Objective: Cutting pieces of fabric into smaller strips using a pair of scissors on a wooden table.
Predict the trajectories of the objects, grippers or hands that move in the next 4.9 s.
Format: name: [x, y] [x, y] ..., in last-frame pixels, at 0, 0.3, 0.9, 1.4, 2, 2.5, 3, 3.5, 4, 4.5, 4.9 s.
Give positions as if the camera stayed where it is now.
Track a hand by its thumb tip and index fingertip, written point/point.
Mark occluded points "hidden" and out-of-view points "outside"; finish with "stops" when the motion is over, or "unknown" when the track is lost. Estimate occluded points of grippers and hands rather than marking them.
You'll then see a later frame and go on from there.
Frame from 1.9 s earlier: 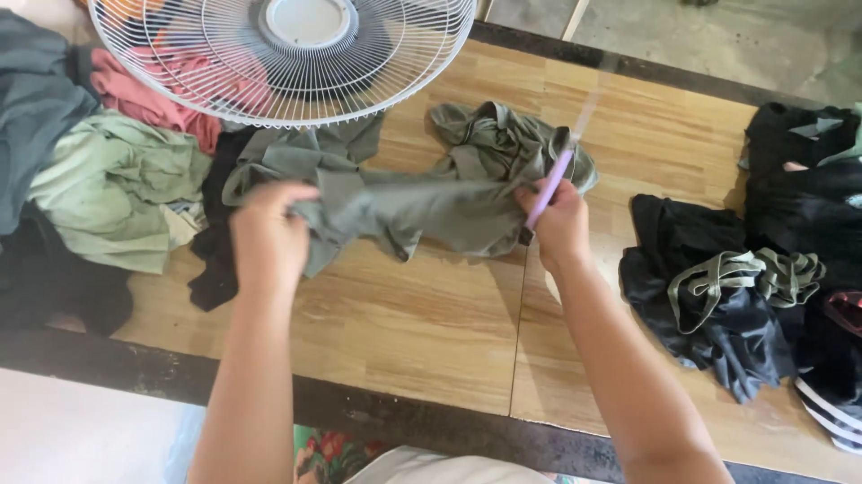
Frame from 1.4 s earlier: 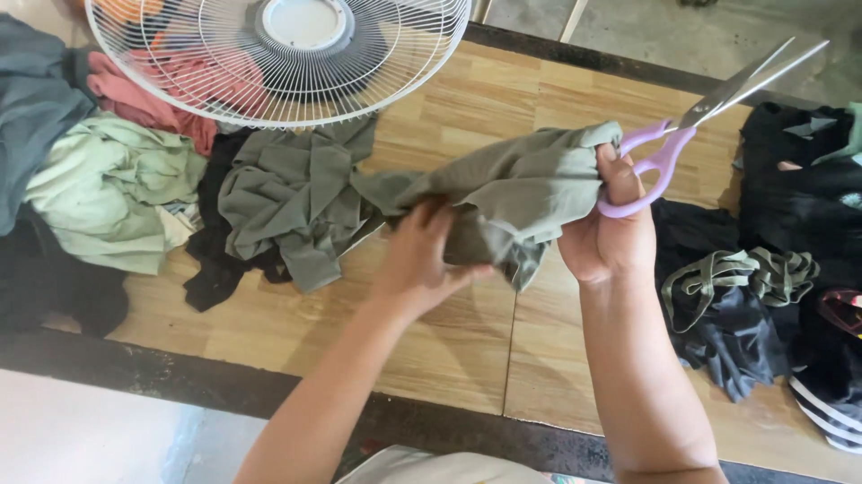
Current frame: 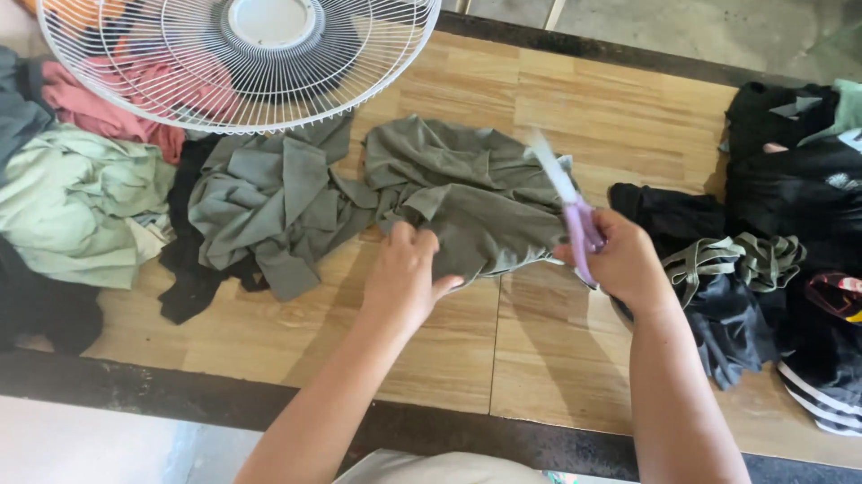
purple-handled scissors: [572, 202] [593, 160] [527, 209] [638, 178] [466, 230] [499, 183] [455, 275] [513, 171] [466, 202] [530, 162] [530, 184]
large olive-green fabric piece: [471, 195] [472, 183] [474, 186] [475, 197] [476, 187] [478, 142] [477, 180] [468, 153] [494, 138] stops
left hand: [463, 280]/[425, 253] [429, 223]/[425, 230] [378, 186]/[374, 181] [451, 274]/[448, 246] [446, 277]/[449, 264] [424, 175]/[422, 192] [381, 177]/[370, 159] [415, 169]/[408, 143] [431, 233]/[428, 226] [440, 211]/[455, 215] [435, 190]/[427, 185]
right hand: [558, 242]/[574, 223] [586, 207]/[598, 194] [513, 248]/[525, 243] [587, 227]/[600, 214] [473, 247]/[484, 241] [477, 222]/[488, 216] [437, 305]/[438, 289] [523, 199]/[536, 191] [456, 220]/[468, 198] [495, 204]/[506, 190] [492, 226]/[504, 214]

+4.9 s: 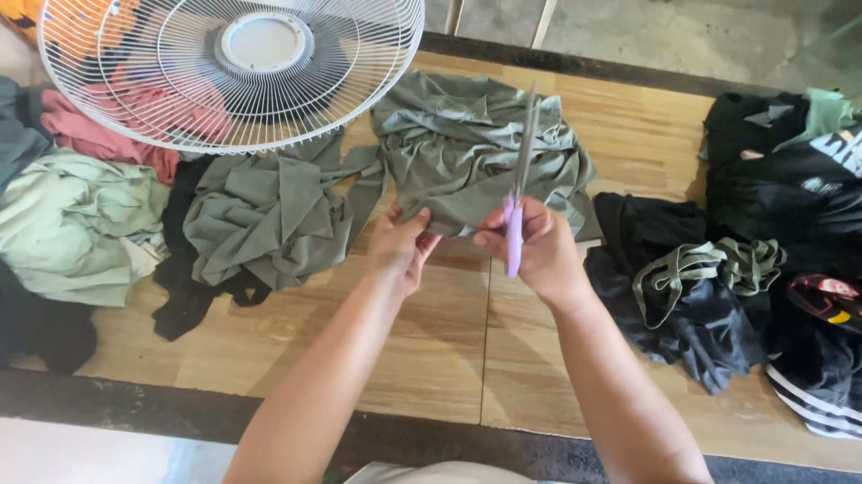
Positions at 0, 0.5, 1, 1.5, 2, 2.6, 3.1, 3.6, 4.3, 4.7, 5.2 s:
purple-handled scissors: [517, 198] [465, 227] [509, 149] [432, 233] [476, 206] [515, 210] [512, 221] [526, 242] [485, 307] [463, 285] [461, 290]
large olive-green fabric piece: [478, 155] [479, 175] [478, 166] [486, 165] [482, 161] [482, 162] [480, 168] [479, 173] [484, 164] stops
left hand: [426, 205]/[419, 200] [422, 201]/[395, 199] [411, 196]/[384, 187] [420, 186]/[387, 175] [397, 216]/[397, 239] [417, 205]/[412, 216] [419, 213]/[429, 234] [433, 240]/[446, 229] [435, 196]/[434, 183] [419, 201]/[423, 194] [434, 231]/[432, 195]
right hand: [482, 240]/[493, 227] [449, 264]/[456, 240] [502, 180]/[533, 159] [436, 249]/[445, 252] [453, 247]/[464, 240] [489, 248]/[501, 241] [511, 241]/[519, 240] [482, 263]/[481, 269] [506, 344]/[472, 341] [471, 321]/[453, 341] [468, 330]/[454, 351]

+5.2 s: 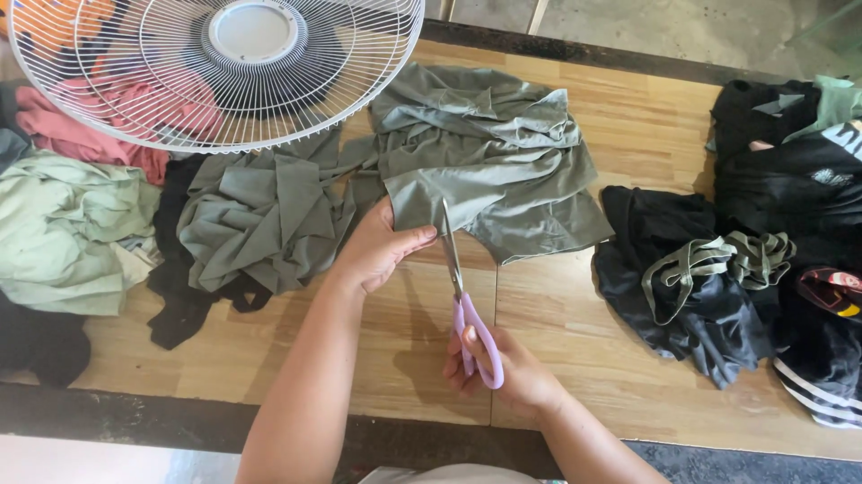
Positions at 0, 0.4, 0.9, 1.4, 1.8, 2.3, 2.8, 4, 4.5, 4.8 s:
purple-handled scissors: [461, 292] [456, 295] [458, 297] [462, 296] [506, 267] [466, 178] [481, 191] [492, 174] [556, 181] [514, 256]
left hand: [432, 232]/[429, 193] [417, 213]/[419, 189] [434, 233]/[423, 193] [437, 234]/[422, 191] [409, 212]/[412, 186] [446, 248]/[428, 185] [442, 261]/[451, 213] [480, 285]/[463, 266] [423, 217]/[437, 217] [421, 214]/[441, 214]
right hand: [469, 333]/[454, 353] [465, 336]/[457, 358] [466, 332]/[458, 361] [470, 330]/[464, 363] [497, 327]/[490, 328] [427, 227]/[453, 220] [459, 242]/[465, 232] [456, 229]/[469, 221] [522, 229]/[524, 222] [526, 307]/[500, 303]

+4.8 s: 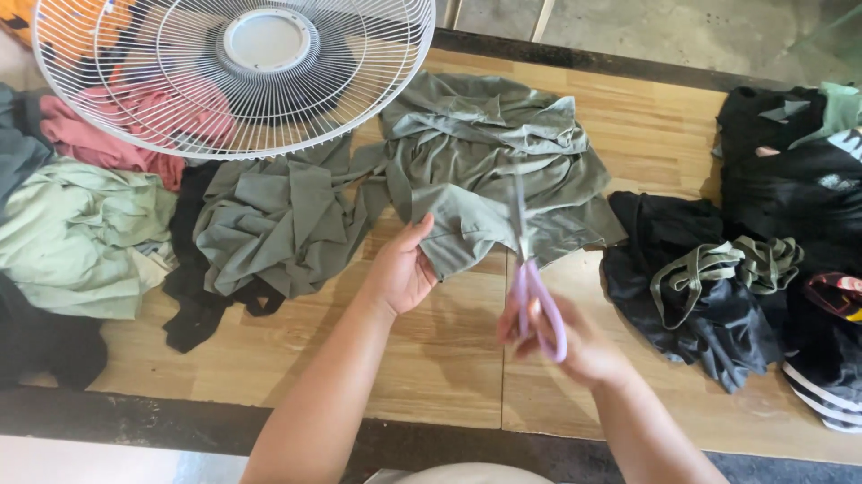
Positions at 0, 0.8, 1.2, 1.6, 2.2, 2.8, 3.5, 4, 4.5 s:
purple-handled scissors: [523, 258] [489, 297] [484, 300] [490, 319] [498, 318] [485, 324] [484, 318] [484, 309] [485, 293]
left hand: [430, 217]/[450, 217] [438, 219]/[454, 196] [435, 218]/[439, 183] [413, 206]/[472, 213] [440, 199]/[459, 202] [415, 178]/[458, 194] [440, 253]/[435, 188] [443, 267]/[434, 188] [450, 272]/[441, 198]
right hand: [535, 308]/[508, 305] [505, 335]/[481, 351] [501, 336]/[476, 358] [499, 364]/[477, 363] [507, 370]/[485, 369] [510, 375]/[473, 373] [499, 365]/[475, 373] [485, 352]/[483, 375] [484, 331]/[485, 357]

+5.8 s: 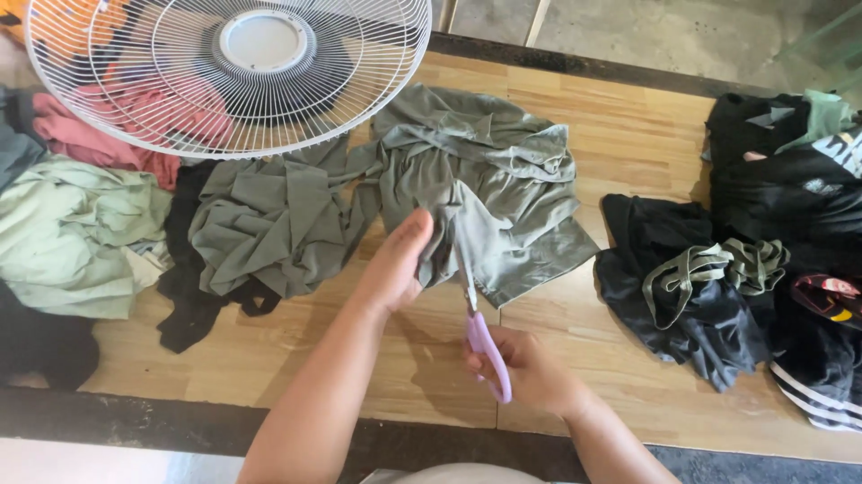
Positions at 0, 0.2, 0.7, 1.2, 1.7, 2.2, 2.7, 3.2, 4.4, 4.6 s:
purple-handled scissors: [473, 307] [494, 310] [491, 324] [475, 340] [472, 315] [475, 314] [478, 303] [473, 299] [479, 311] [480, 311]
left hand: [433, 223]/[450, 204] [407, 193]/[443, 200] [392, 194]/[438, 199] [375, 195]/[430, 203] [414, 213]/[435, 220] [429, 250]/[434, 212] [445, 264]/[448, 215] [451, 267]/[450, 217] [461, 268]/[457, 204] [461, 267]/[457, 206]
right hand: [471, 359]/[468, 362] [481, 365]/[476, 372] [509, 388]/[493, 375] [488, 395]/[477, 389] [482, 366]/[473, 367] [485, 365]/[477, 369] [485, 354]/[476, 360] [477, 351]/[472, 364] [481, 360]/[476, 372] [480, 358]/[475, 370]

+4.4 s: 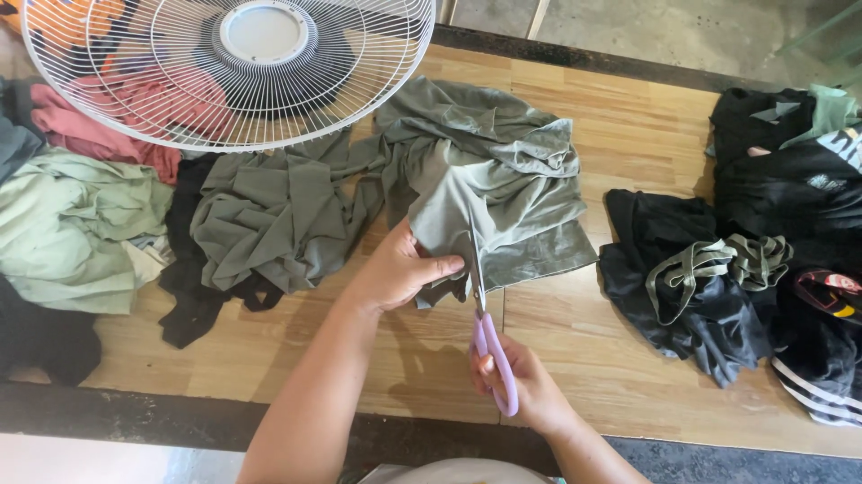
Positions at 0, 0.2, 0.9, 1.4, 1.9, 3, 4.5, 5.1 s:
purple-handled scissors: [481, 309] [482, 309] [473, 330] [473, 326] [476, 316] [483, 342] [478, 325] [476, 332]
large olive-green fabric piece: [485, 186] [484, 184] [480, 183] [481, 188] [481, 191] [478, 192] [470, 199] [469, 200]
left hand: [464, 267]/[460, 203] [464, 266]/[460, 205] [440, 225]/[455, 229] [405, 211]/[452, 203] [418, 219]/[465, 217] [423, 131]/[475, 127] [392, 203]/[422, 200] [388, 209]/[419, 202]
right hand: [483, 359]/[478, 370] [482, 357]/[477, 368] [474, 377]/[480, 389] [478, 374]/[473, 388] [476, 363]/[478, 379] [482, 387]/[490, 400] [493, 378]/[484, 385] [477, 383]/[488, 389]

